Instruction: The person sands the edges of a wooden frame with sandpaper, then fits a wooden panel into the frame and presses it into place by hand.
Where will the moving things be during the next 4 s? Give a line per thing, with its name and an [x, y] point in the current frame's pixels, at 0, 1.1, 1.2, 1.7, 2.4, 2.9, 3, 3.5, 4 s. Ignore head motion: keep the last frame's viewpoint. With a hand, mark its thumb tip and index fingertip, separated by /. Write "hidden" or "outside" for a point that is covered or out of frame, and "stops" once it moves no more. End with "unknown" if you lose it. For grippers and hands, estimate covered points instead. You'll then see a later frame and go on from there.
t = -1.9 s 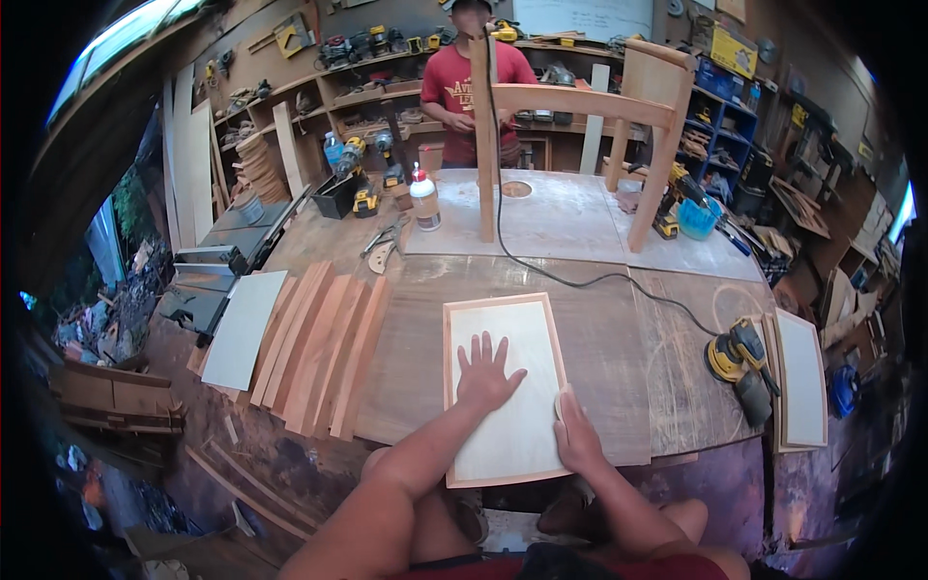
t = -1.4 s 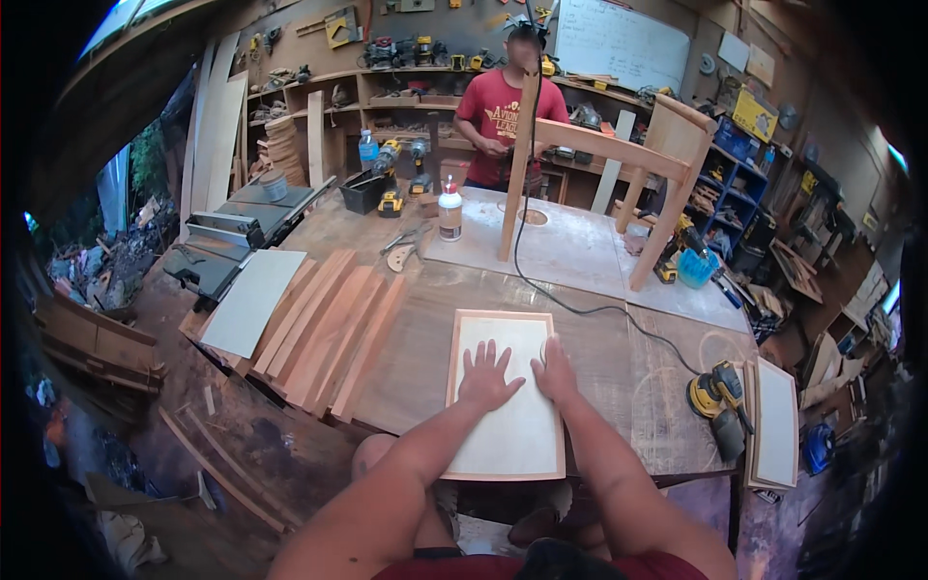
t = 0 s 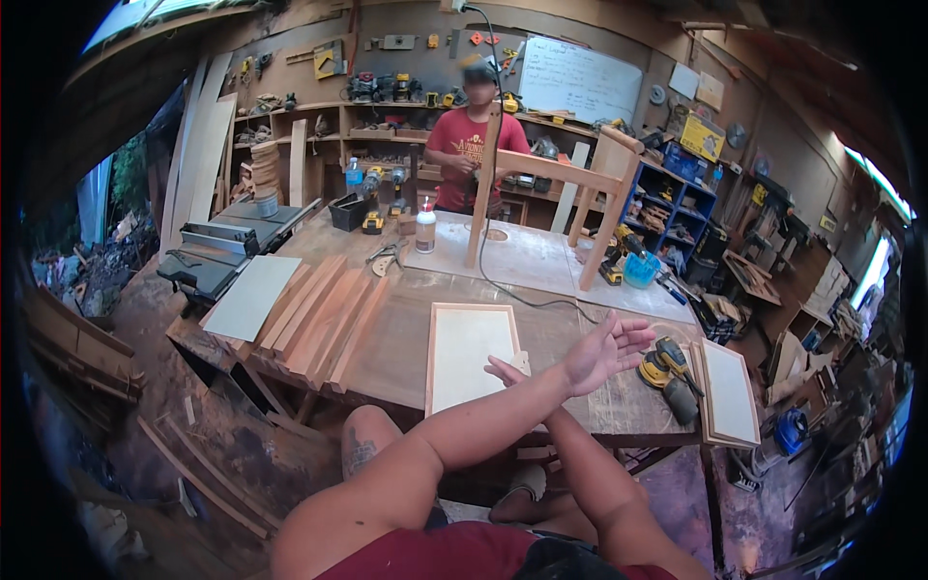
folded sandpaper disc: [519, 364] [519, 363] [520, 363] [520, 369] [509, 324] [522, 408] [520, 387] [513, 342] [510, 314]
left hand: [611, 305]/[646, 319] [604, 304]/[644, 321] [604, 311]/[641, 328] [462, 354]/[450, 333] [467, 361]/[452, 337] [470, 364]/[462, 341] [470, 365]/[462, 341] [470, 359]/[457, 336] [469, 360]/[456, 336]
right hand: [496, 384]/[488, 354] [486, 386]/[480, 349] [487, 385]/[482, 350] [513, 382]/[533, 357] [504, 331]/[513, 315] [512, 417]/[527, 393] [507, 397]/[528, 373] [497, 353]/[521, 330] [493, 321]/[517, 304]

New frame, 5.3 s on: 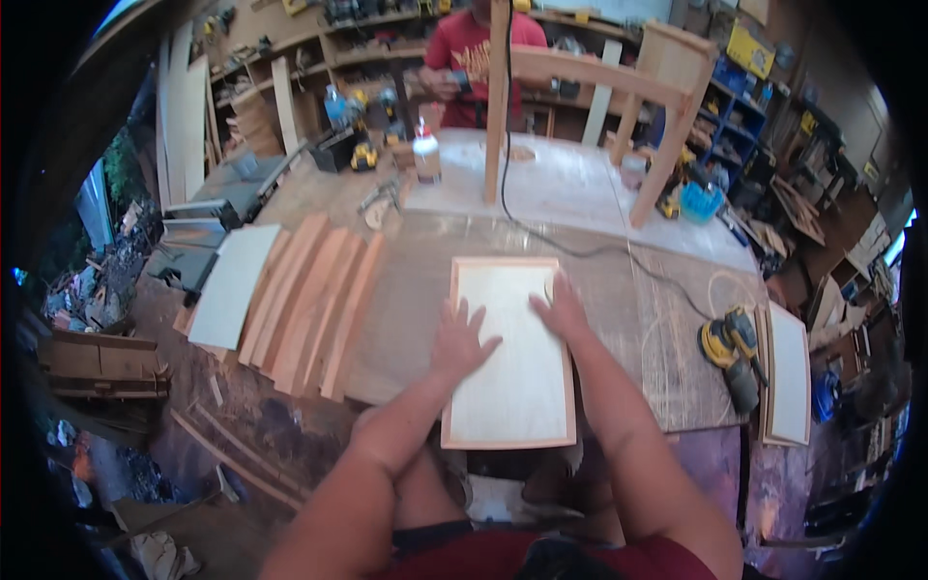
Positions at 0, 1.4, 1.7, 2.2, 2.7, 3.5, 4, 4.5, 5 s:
folded sandpaper disc: [551, 287] [560, 342] stops
left hand: [497, 335]/[480, 303] [485, 321]/[469, 297] [485, 321]/[469, 297] unknown
right hand: [531, 296]/[560, 269] [539, 358]/[572, 323] stops

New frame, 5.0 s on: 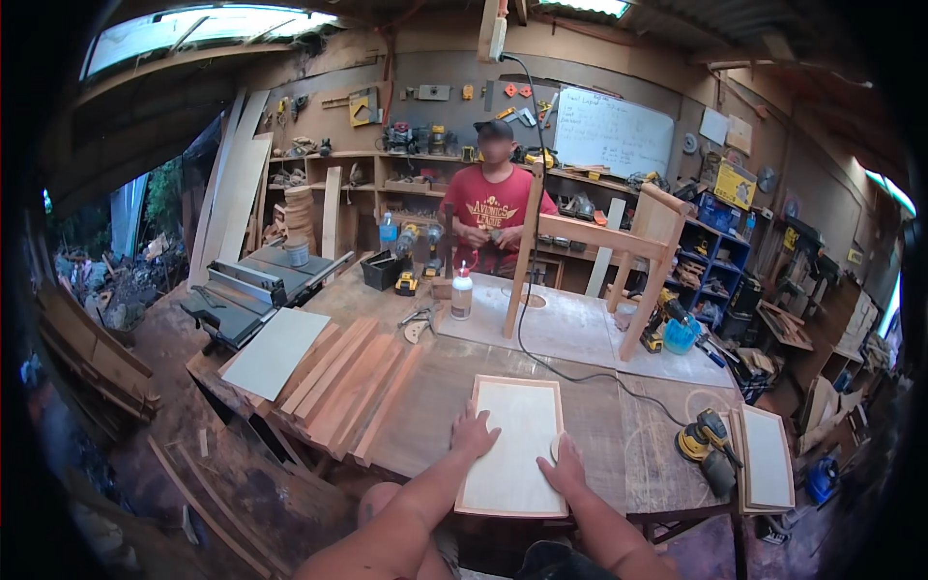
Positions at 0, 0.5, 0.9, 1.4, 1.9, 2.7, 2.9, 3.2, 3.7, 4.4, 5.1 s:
folded sandpaper disc: [557, 447] [554, 445] [555, 447] [555, 447] [555, 446] [553, 426] [551, 387] [552, 432] [551, 424] [550, 412] [549, 400]
right hand: [539, 457]/[567, 431] [537, 455]/[567, 431] [537, 457]/[566, 433] [538, 458]/[566, 432] [539, 457]/[566, 433] [535, 437]/[564, 411] [533, 398]/[559, 379] [534, 438]/[562, 415] unknown

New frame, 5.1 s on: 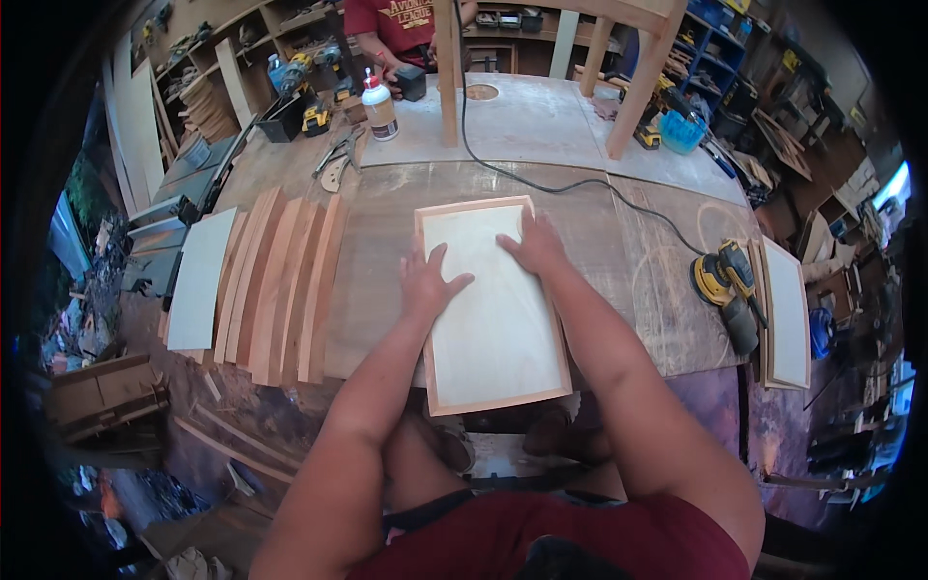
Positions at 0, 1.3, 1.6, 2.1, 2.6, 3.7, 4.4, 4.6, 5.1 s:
wooden frame with pale panel: [489, 304] [486, 304] [488, 305] [488, 303] [484, 296] [472, 269] [472, 275] stops
folded sandpaper disc: [523, 223] [519, 202] [543, 308] [520, 210] [548, 336] [526, 278] [530, 286] [534, 295] [507, 236]
left hand: [469, 275]/[441, 242] [468, 276]/[440, 241] [469, 276]/[441, 241] [468, 275]/[439, 241] [469, 271]/[438, 237] [506, 369]/[513, 320] [502, 389]/[523, 333] stops
right hand: [499, 241]/[530, 206] [499, 213]/[528, 185] [522, 319]/[551, 278] [498, 223]/[528, 190] [524, 354]/[557, 313] [507, 298]/[533, 260] [512, 301]/[535, 262] [518, 314]/[538, 273] [490, 252]/[514, 219]

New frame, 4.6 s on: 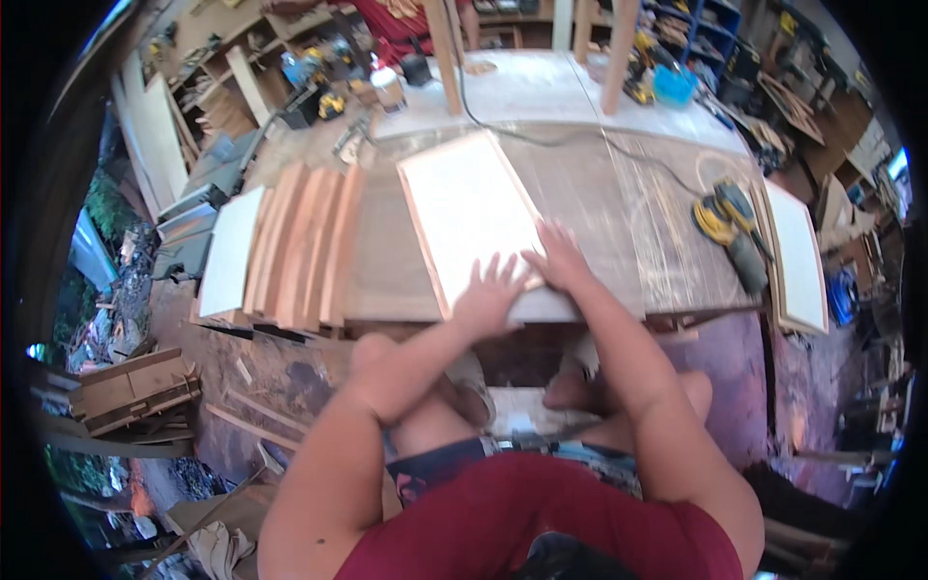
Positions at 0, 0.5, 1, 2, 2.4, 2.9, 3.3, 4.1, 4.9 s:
folded sandpaper disc: [538, 236] [510, 188] [528, 222] [500, 158] [542, 244] [493, 149] [509, 179] [551, 263] [558, 261]
right hand: [523, 254]/[541, 218] [496, 202]/[517, 173] [512, 238]/[527, 207] [487, 180]/[500, 159] [529, 257]/[540, 226] [480, 168]/[494, 149] unknown

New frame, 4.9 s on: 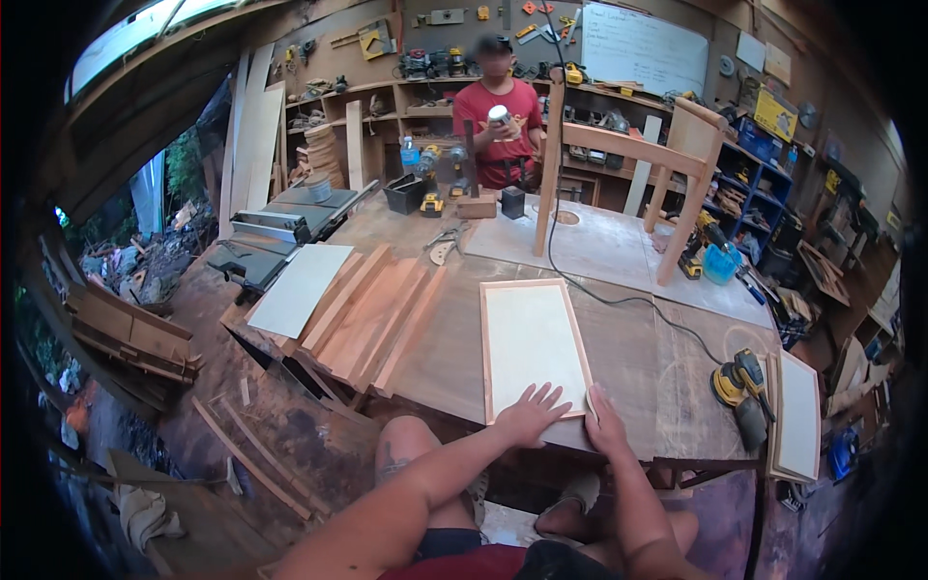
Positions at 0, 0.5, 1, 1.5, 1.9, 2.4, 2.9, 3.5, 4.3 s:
folded sandpaper disc: [590, 402] [591, 404] [592, 403] [592, 403] [577, 362] [581, 398] [555, 291] [555, 291] [582, 397]
right hand: [588, 413]/[594, 385] [590, 413]/[597, 385] [590, 410]/[594, 385] [591, 408]/[594, 387] [573, 367]/[582, 346] [569, 404]/[588, 375] [541, 295]/[561, 280] [542, 293]/[561, 277] [569, 406]/[589, 377]

